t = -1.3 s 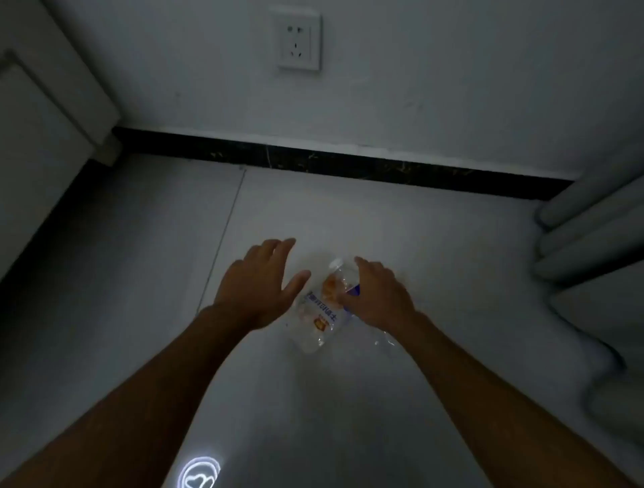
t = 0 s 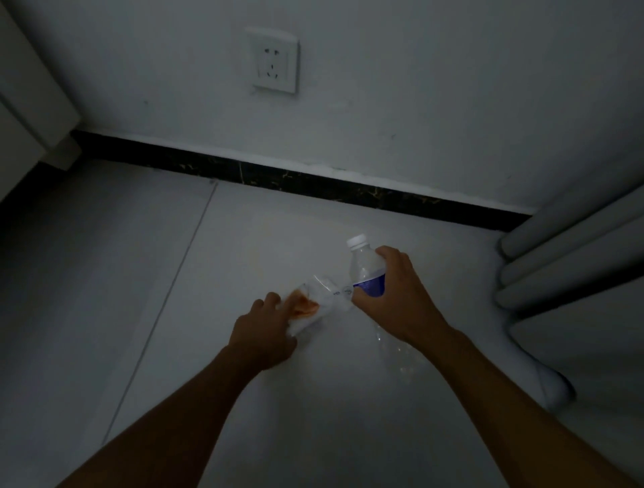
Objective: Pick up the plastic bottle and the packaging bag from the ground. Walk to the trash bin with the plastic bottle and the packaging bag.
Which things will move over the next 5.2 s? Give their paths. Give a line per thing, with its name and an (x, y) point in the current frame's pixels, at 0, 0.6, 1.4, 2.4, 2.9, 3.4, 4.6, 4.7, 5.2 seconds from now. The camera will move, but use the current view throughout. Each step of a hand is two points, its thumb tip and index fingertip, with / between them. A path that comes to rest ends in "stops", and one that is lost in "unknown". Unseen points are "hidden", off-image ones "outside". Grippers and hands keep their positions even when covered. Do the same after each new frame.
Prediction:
clear packaging bag with orange print: (307, 308) outside hidden hidden hidden hidden hidden hidden hidden
left hand: (298, 336)/(297, 290) outside unknown

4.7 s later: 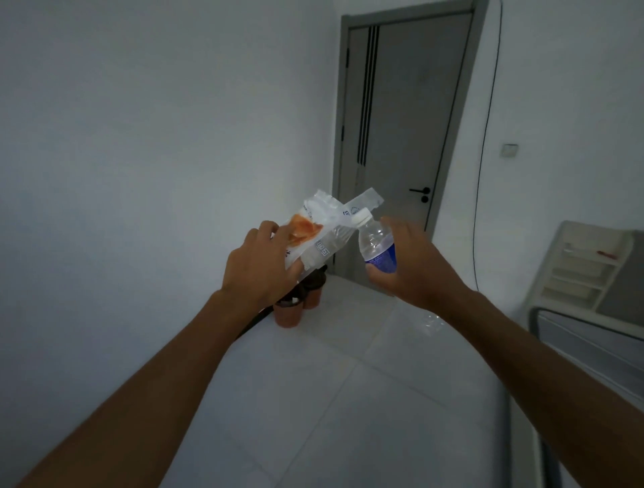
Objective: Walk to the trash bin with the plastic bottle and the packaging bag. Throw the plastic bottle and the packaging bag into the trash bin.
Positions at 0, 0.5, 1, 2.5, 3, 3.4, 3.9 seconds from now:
clear plastic bottle with blue label: (396, 272) (364, 199) (365, 172) (327, 157) (318, 167) (312, 190) (306, 228)
clear packaging bag with orange print: (312, 233) (319, 187) (329, 167) (303, 156) (293, 168) (288, 194) (284, 238)
left hand: (300, 259)/(290, 226) (312, 200)/(307, 184) (326, 176)/(320, 167) (306, 161)/(298, 156) (297, 173)/(288, 168) (292, 199)/(284, 195) (289, 243)/(280, 239)
right hand: (364, 270)/(376, 226) (347, 196)/(356, 174) (354, 170)/(358, 157) (323, 158)/(319, 147) (314, 167)/(309, 158) (308, 191)/(303, 182) (303, 230)/(298, 222)

